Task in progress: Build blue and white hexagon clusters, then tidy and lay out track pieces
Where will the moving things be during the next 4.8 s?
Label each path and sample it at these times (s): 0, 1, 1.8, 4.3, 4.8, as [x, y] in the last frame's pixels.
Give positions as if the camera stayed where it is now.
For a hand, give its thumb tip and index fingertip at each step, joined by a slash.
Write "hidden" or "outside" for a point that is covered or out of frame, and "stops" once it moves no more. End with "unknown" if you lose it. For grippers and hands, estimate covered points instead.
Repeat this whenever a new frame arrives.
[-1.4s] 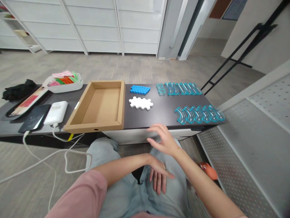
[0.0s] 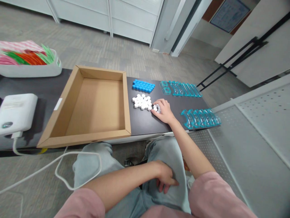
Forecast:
white hexagon pieces: [155, 108] [157, 107] [158, 106] [140, 101] [139, 101]
left hand: [176, 187]/[165, 194] [176, 189]/[165, 195] [175, 190]/[164, 193] [175, 192]/[164, 181] unknown
right hand: [151, 110]/[150, 106] [152, 109]/[150, 104] [154, 107]/[153, 103] [136, 105]/[131, 98] [136, 105]/[132, 98]

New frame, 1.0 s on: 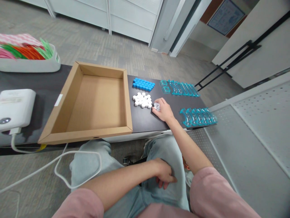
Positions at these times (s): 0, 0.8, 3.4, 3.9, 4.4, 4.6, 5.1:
white hexagon pieces: [157, 106] [159, 105] [140, 99] [139, 99] [140, 97] [141, 96] [143, 94]
left hand: [175, 184]/[164, 190] [173, 186]/[163, 188] [173, 188]/[163, 177] unknown
right hand: [152, 108]/[150, 103] [154, 106]/[153, 101] [137, 104]/[132, 96] [136, 104]/[132, 97] [137, 101]/[131, 95] [137, 100]/[131, 93] [137, 96]/[134, 93]

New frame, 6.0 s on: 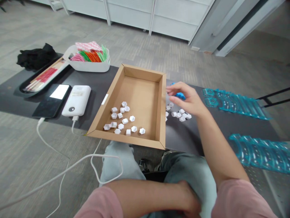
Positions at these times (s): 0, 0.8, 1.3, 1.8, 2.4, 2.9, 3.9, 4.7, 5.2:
white hexagon pieces: [121, 120] [164, 109] [166, 108] [174, 98] [120, 122] [120, 122] [173, 105] [166, 98] [169, 93]
right hand: [166, 100]/[163, 92] [160, 113]/[156, 110] [163, 111]/[158, 108] [169, 99]/[169, 96] [162, 99]/[156, 95] [181, 119]/[183, 102] [169, 110]/[168, 107] [164, 101]/[161, 95] [166, 97]/[167, 94]

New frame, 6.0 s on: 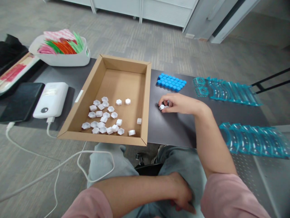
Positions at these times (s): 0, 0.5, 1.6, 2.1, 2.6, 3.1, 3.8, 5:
white hexagon pieces: [163, 107] [106, 117] stops
blue hexagon pieces: [171, 82] [171, 82] [171, 85] [176, 87] [176, 88] [175, 90] [164, 83] [160, 83]
left hand: [185, 217]/[176, 210] outside/[176, 210] [184, 212]/[175, 209] [185, 212]/[176, 207] [185, 205]/[175, 202] [186, 204]/[181, 196] [187, 201]/[184, 192] [190, 205]/[178, 190]
right hand: [161, 111]/[161, 107] [152, 99]/[148, 81] [167, 90]/[171, 86] [170, 89]/[173, 87] [169, 90]/[170, 86] [169, 93]/[171, 90] [158, 84]/[164, 80] [153, 91]/[156, 76]

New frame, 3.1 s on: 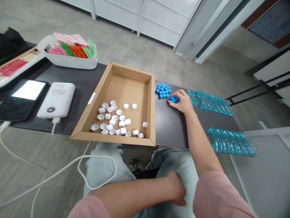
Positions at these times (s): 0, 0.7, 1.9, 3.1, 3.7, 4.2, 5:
blue hexagon pieces: [174, 99] [169, 93] [161, 92] [161, 96] [161, 98] [164, 99] [170, 95]
left hand: [183, 204]/[177, 198] [183, 201]/[179, 194] [186, 205]/[174, 192] [184, 203]/[175, 188] [182, 202]/[174, 190] stops
right hand: [168, 101]/[169, 99] [163, 94]/[167, 90] [154, 98]/[156, 86] [156, 100]/[157, 95] [156, 103]/[156, 98] [158, 101]/[159, 98] [160, 95]/[162, 94]

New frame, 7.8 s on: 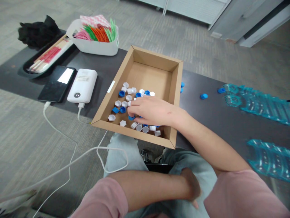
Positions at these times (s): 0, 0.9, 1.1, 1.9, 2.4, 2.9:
blue hexagon pieces: [133, 109] [144, 110] stops
left hand: [193, 199]/[191, 196] [194, 203]/[189, 198] stops
right hand: [135, 117]/[133, 118] [146, 109]/[142, 109] [152, 110]/[147, 102] [155, 103]/[153, 99] [207, 59]/[199, 58] [214, 87]/[208, 87]

